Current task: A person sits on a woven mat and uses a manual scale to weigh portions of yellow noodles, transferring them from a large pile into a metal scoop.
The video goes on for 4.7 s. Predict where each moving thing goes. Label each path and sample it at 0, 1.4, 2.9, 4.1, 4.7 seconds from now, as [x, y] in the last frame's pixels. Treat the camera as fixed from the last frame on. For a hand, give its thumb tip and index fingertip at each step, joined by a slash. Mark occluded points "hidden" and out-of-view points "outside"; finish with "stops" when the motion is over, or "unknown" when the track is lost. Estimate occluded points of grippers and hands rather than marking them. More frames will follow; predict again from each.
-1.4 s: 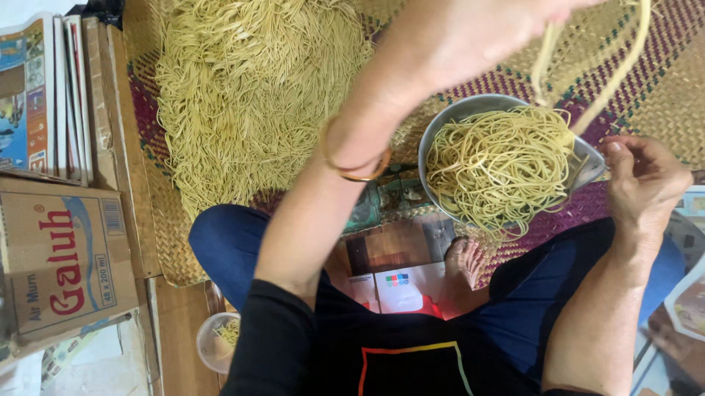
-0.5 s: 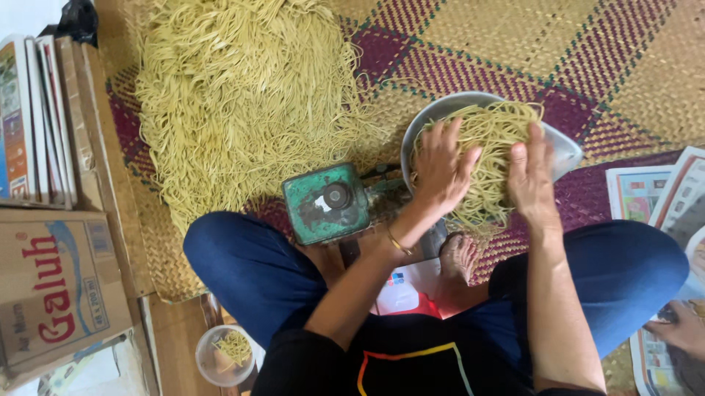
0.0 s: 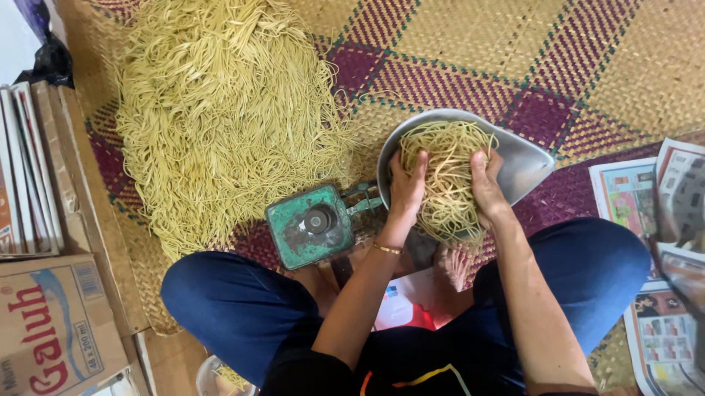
portion of yellow noodles: [446, 176] [580, 110] [537, 100] stops
left hand: [428, 158]/[403, 157] [557, 103]/[559, 70] [322, 271]/[313, 267] [318, 273]/[311, 269] [316, 274]/[310, 272]
right hand: [484, 155]/[485, 153] [648, 105]/[655, 88] [281, 80]/[302, 89] [310, 104]/[328, 100] [287, 105]/[298, 87]

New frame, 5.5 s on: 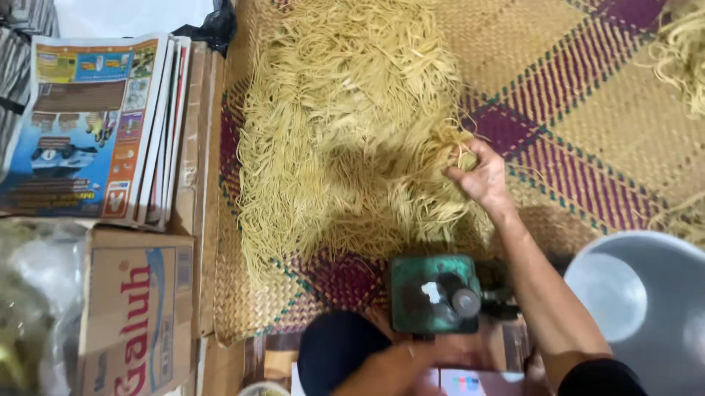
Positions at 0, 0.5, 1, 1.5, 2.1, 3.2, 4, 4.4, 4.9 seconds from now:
portion of yellow noodles: [438, 176] [550, 202] outside outside [678, 317] [672, 330] [677, 339] [647, 321] [655, 316]
long bunch of noodle strands: hidden hidden hidden hidden hidden hidden [610, 227] [398, 200] hidden
left hand: outside/[422, 362] [584, 279]/[535, 152] outside outside [659, 308]/[679, 284] [589, 276]/[611, 250] [500, 160]/[533, 186] [390, 188]/[390, 192] [443, 230]/[439, 205]
right hand: [446, 176]/[454, 162] [531, 184]/[560, 172] outside outside outside [602, 247]/[591, 233] outside/[700, 306] [691, 323]/[693, 285] [505, 273]/[518, 240]

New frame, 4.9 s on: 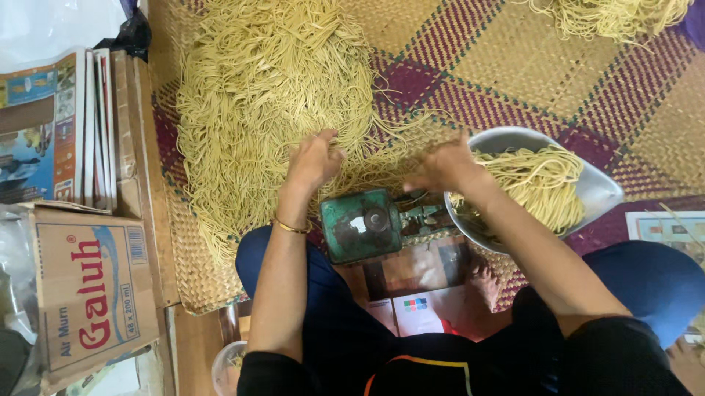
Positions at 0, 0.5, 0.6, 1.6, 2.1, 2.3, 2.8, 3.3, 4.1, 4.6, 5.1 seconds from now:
small bunch of noodle strands: hidden hidden hidden hidden hidden hidden hidden [365, 176] [357, 144] [380, 95] [423, 111]
left hand: [345, 162]/[341, 144] [427, 188]/[419, 183] [427, 159]/[431, 154] [394, 162]/[399, 154] [396, 171]/[423, 162] [388, 202]/[422, 196] [407, 140]/[409, 125] [363, 200]/[379, 188] [351, 128]/[354, 95] [372, 149]/[368, 160] [320, 143]/[331, 144]
right hand: [411, 192]/[421, 165] [495, 151]/[485, 140] [549, 133]/[550, 124] [585, 200]/[581, 175] [588, 190]/[581, 187] [592, 186]/[582, 185] [609, 204]/[599, 201] [614, 202]/[604, 199] [356, 134]/[351, 102] [373, 53]/[381, 39] [437, 92]/[437, 83]

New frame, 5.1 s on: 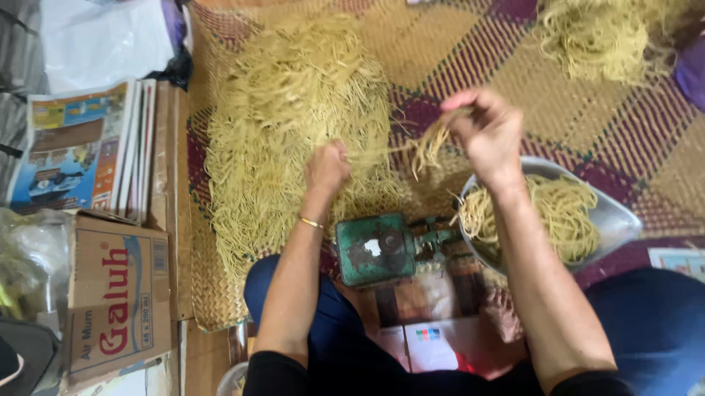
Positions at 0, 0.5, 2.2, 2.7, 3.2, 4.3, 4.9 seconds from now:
portion of yellow noodles: [542, 218] [542, 218] [542, 218] [542, 218] [542, 218] [527, 218] [512, 219]
small bunch of noodle strands: [435, 137] [625, 116] hidden hidden hidden hidden hidden
left hand: [337, 166]/[347, 166] [303, 168]/[318, 162] [396, 132]/[412, 133] [475, 153]/[456, 90] [588, 161]/[593, 171] [518, 205]/[492, 181] [511, 196]/[487, 194]
right hand: [447, 119]/[447, 110] outside [417, 187]/[417, 153] [517, 89]/[493, 90] outside/[648, 162] [554, 217]/[571, 216] [536, 196]/[544, 197]

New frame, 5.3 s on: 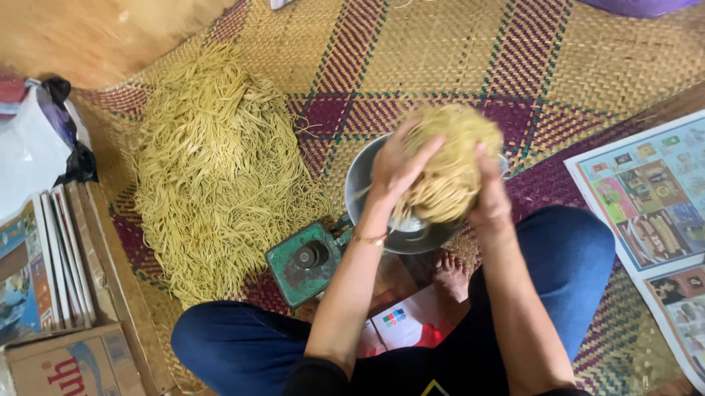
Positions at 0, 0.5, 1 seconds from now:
portion of yellow noodles: [446, 163] [563, 103] [557, 117]
left hand: [447, 144]/[429, 123] [480, 129]/[480, 94] [281, 255]/[281, 236]
right hand: [483, 131]/[451, 126] [586, 111]/[595, 113] [413, 208]/[398, 195]

